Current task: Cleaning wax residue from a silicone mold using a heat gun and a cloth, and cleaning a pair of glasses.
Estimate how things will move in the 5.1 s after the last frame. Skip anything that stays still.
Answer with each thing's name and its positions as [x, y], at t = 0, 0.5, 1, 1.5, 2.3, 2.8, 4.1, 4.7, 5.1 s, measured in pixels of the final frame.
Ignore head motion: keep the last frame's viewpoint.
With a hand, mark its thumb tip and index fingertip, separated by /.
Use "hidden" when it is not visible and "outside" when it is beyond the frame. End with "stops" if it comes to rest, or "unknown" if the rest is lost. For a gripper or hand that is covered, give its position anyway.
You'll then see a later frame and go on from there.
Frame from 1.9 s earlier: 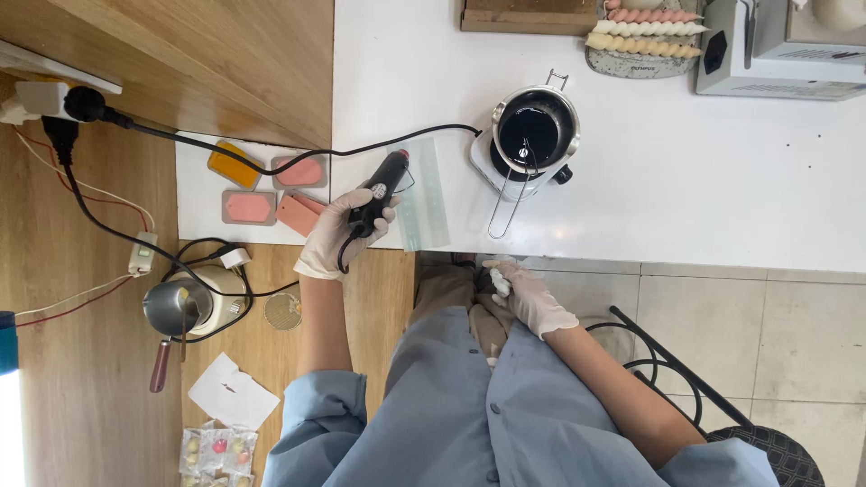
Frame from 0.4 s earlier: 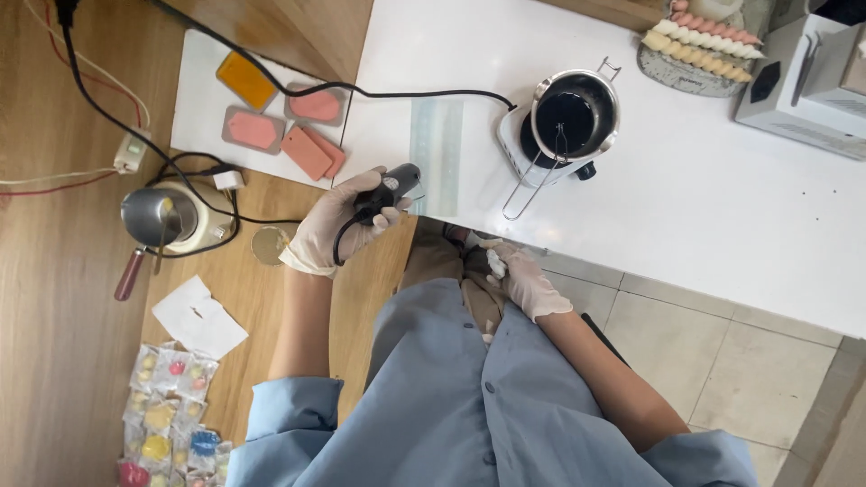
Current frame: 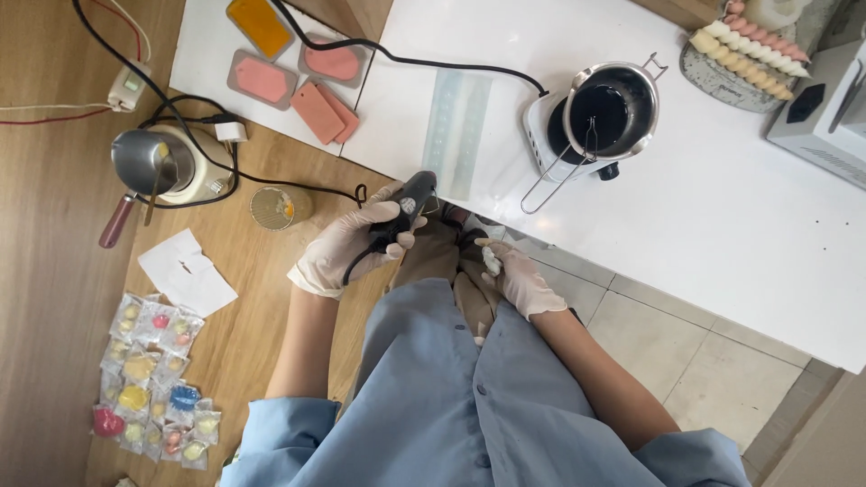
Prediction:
black heat gun with red tip: [405, 208] [394, 229] [365, 185] [347, 198] stops
translucent silicone mold: [456, 134] [456, 134] [456, 134] [456, 134] [419, 172] [448, 72] [469, 46] [470, 54] [493, 67]
crumpled pale blue cloth: [491, 261] [477, 259] [476, 224] [468, 221] [452, 217] [462, 133] [487, 238] [534, 255] [558, 396]
left hand: [391, 207]/[408, 184] [388, 247]/[387, 206] [380, 234]/[355, 207] [388, 211]/[354, 181] [399, 177]/[426, 169] [358, 68]/[441, 44] [425, 54]/outside [390, 80]/outside [432, 72]/outside
right hand: [490, 245]/[476, 243] [476, 244]/[462, 243] [483, 215]/[473, 211] [468, 179]/[481, 177] [445, 187]/[435, 190] [463, 134]/[471, 85] [469, 247]/[476, 213] [526, 279]/[537, 258] [460, 353]/[491, 343]

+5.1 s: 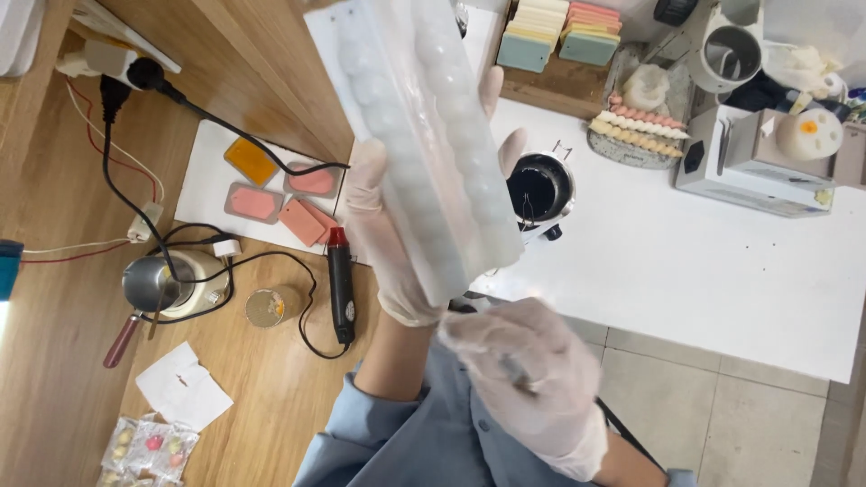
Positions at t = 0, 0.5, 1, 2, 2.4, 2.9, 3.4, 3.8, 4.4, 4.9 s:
translucent silicone mold: [419, 142] [452, 143] [452, 174] [459, 208] [456, 221] [457, 231] [456, 232] [469, 246] [463, 246] [460, 255]
crumpled pale blue cloth: [511, 365] [459, 244] [461, 218] [494, 85] [483, 87] [473, 130] [468, 127] hidden hidden hidden
left hand: [366, 135]/[412, 52] [410, 175]/[462, 133] [369, 164]/[468, 132] [435, 205]/[459, 178] [436, 221]/[459, 192] [435, 231]/[464, 144] [428, 230]/[457, 175] [452, 241]/[485, 140] [459, 233]/[477, 134] [457, 240]/[480, 126]
right hand: [431, 350]/[449, 328] [461, 244]/[477, 235] [451, 249]/[459, 204] [498, 92]/[516, 80] [488, 106]/[511, 88] [477, 146]/[488, 123] [477, 122]/[491, 83] [466, 126]/[483, 107] [461, 172]/[463, 156] [459, 216]/[467, 199]

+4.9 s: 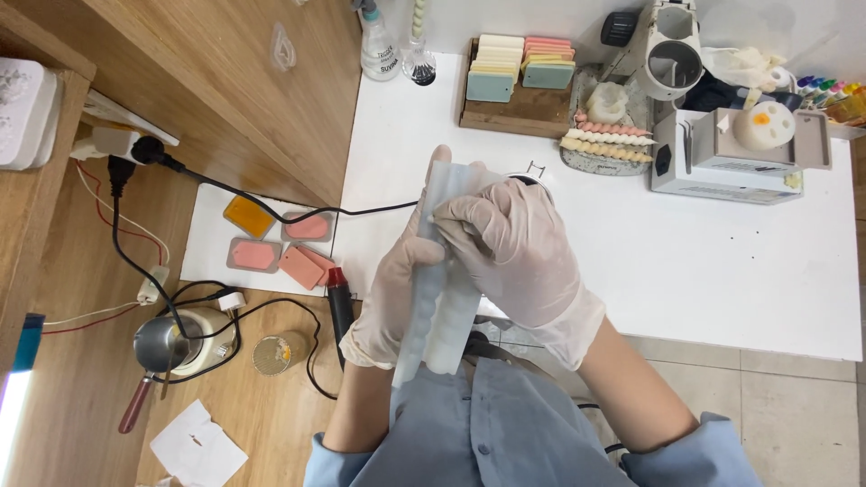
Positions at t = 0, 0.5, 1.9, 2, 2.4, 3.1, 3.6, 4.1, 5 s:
translucent silicone mold: [445, 273] [458, 278] [419, 294] [432, 254] [428, 283] [426, 273] [419, 259] [389, 291] [399, 271]
crumpled pale blue cloth: hidden hidden hidden hidden hidden hidden [437, 296] [454, 382] [477, 341]
left hand: [437, 258]/[449, 159] [449, 259]/[465, 198] [370, 204]/[406, 158] [384, 211]/[401, 175] [387, 218]/[427, 202] [381, 209]/[422, 181] [373, 207]/[406, 178] [355, 238]/[378, 226] [341, 310]/[349, 310]
right hand: [438, 238]/[442, 221] [474, 204]/[486, 195] [406, 257]/[415, 248] [407, 289]/[417, 278] [411, 207]/[415, 192] [427, 268]/[426, 249] [444, 310]/[441, 288] [453, 384]/[450, 371] [472, 343]/[478, 346]

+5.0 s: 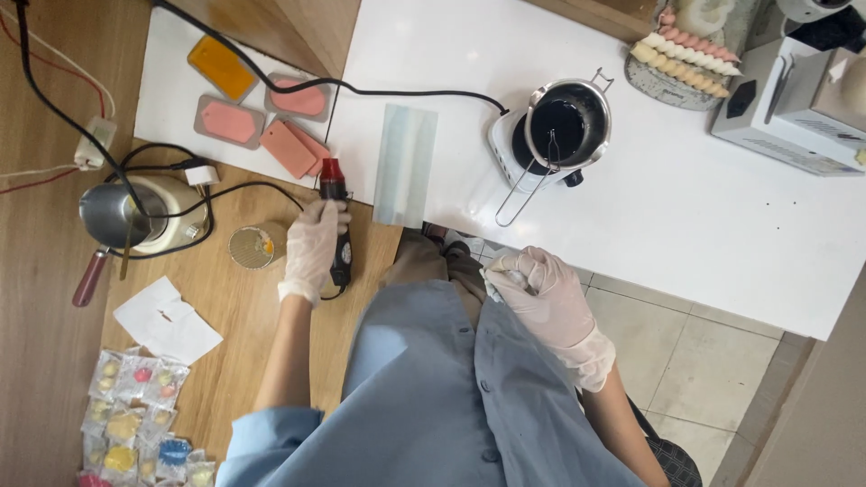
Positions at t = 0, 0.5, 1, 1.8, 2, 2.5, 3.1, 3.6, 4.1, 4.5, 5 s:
black heat gun with red tip: [338, 225] [332, 214] [362, 247] [397, 286] [394, 283] [392, 286] [386, 287] [387, 288] stops
crumpled pale blue cloth: [497, 279] [511, 262] [519, 257] [517, 266] [515, 267] [515, 273] [504, 268] [509, 269] [517, 268] [523, 272] [528, 274]
left hand: [334, 204]/[343, 203] [356, 243]/[335, 245] [353, 285]/[367, 258] [391, 299]/[404, 291] [390, 300]/[401, 289] [386, 300]/[399, 286] [378, 301]/[394, 289] [378, 301]/[393, 289] [380, 301]/[393, 288] [376, 302]/[393, 290] [377, 306]/[395, 299]
right hand: [491, 280]/[496, 283] [505, 242]/[497, 242] [517, 240]/[509, 242] [514, 247]/[508, 247] [514, 250]/[507, 247] [513, 252]/[507, 248] [513, 254]/[503, 253] [514, 253]/[505, 251] [523, 251]/[511, 249] [528, 253]/[516, 251] [532, 257]/[522, 254]

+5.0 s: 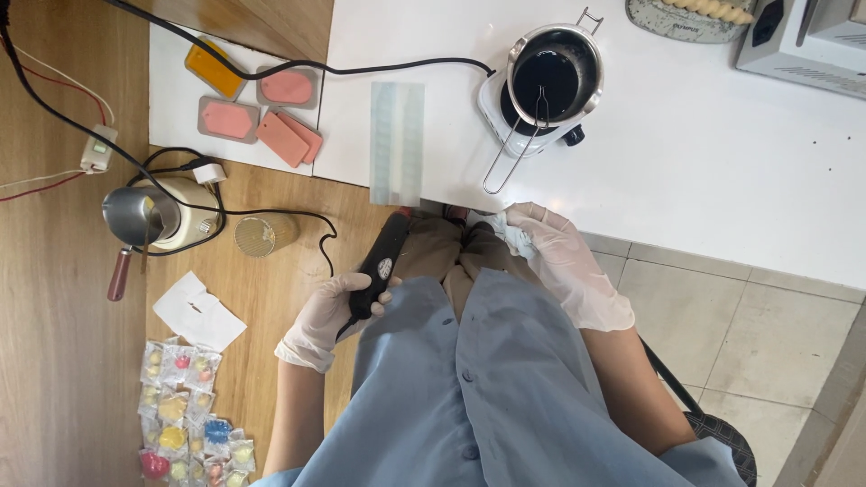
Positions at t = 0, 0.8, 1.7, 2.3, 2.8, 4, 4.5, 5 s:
black heat gun with red tip: [380, 264] [381, 266] [383, 273] [387, 258] [385, 257] [375, 249] [378, 211] [379, 212]
crumpled pale blue cloth: [511, 235] [511, 236] [593, 261] [597, 271] [598, 266] [580, 236] [573, 234] [566, 228]
left hand: [363, 280]/[384, 273] [364, 280]/[386, 268] [363, 292]/[389, 274] [366, 279]/[392, 253] [362, 278]/[388, 250] [356, 271]/[381, 253] [360, 227]/[387, 215] [361, 222]/[385, 219]
right hand: [514, 216]/[505, 215] [515, 215]/[504, 215] [602, 244]/[594, 243] [605, 254]/[599, 257] [607, 247]/[598, 250] [585, 214]/[576, 218] [577, 214]/[569, 216] [572, 211]/[561, 207]

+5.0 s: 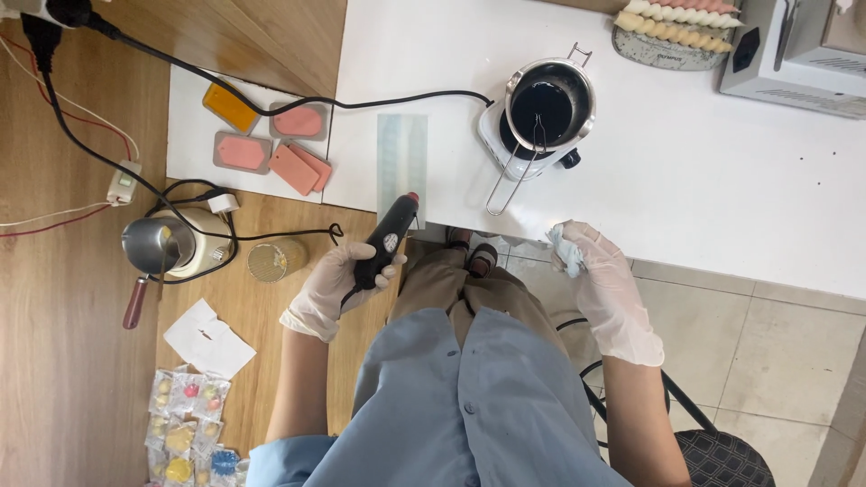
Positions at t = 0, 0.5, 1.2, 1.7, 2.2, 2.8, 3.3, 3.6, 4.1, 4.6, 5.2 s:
black heat gun with red tip: [386, 239] [396, 180] [389, 181] [384, 190] [386, 182] [378, 160] [389, 170] [387, 172] [381, 199] [344, 273] [318, 273]
crumpled pale blue cloth: [566, 249] [582, 248] [590, 246] [591, 246] [579, 242] [559, 251] [551, 249] [547, 242] [524, 236] [492, 230] [507, 237]
left hand: [368, 249]/[391, 246] [374, 189]/[399, 185] [370, 189]/[398, 188] [363, 199]/[390, 194] [368, 182]/[393, 183] [368, 160]/[386, 159] [380, 168]/[400, 169] [376, 175]/[397, 173] [379, 212]/[399, 202] [370, 312]/[343, 280] [340, 304]/[300, 295]
right hand: [570, 232]/[559, 229] [584, 230]/[574, 227] [592, 229]/[580, 229] [594, 228]/[581, 228] [583, 225]/[573, 225] [563, 232]/[552, 234] [555, 229]/[544, 232] [549, 221]/[540, 226] [522, 216]/[512, 218] [487, 211]/[481, 211] [505, 220]/[496, 223]

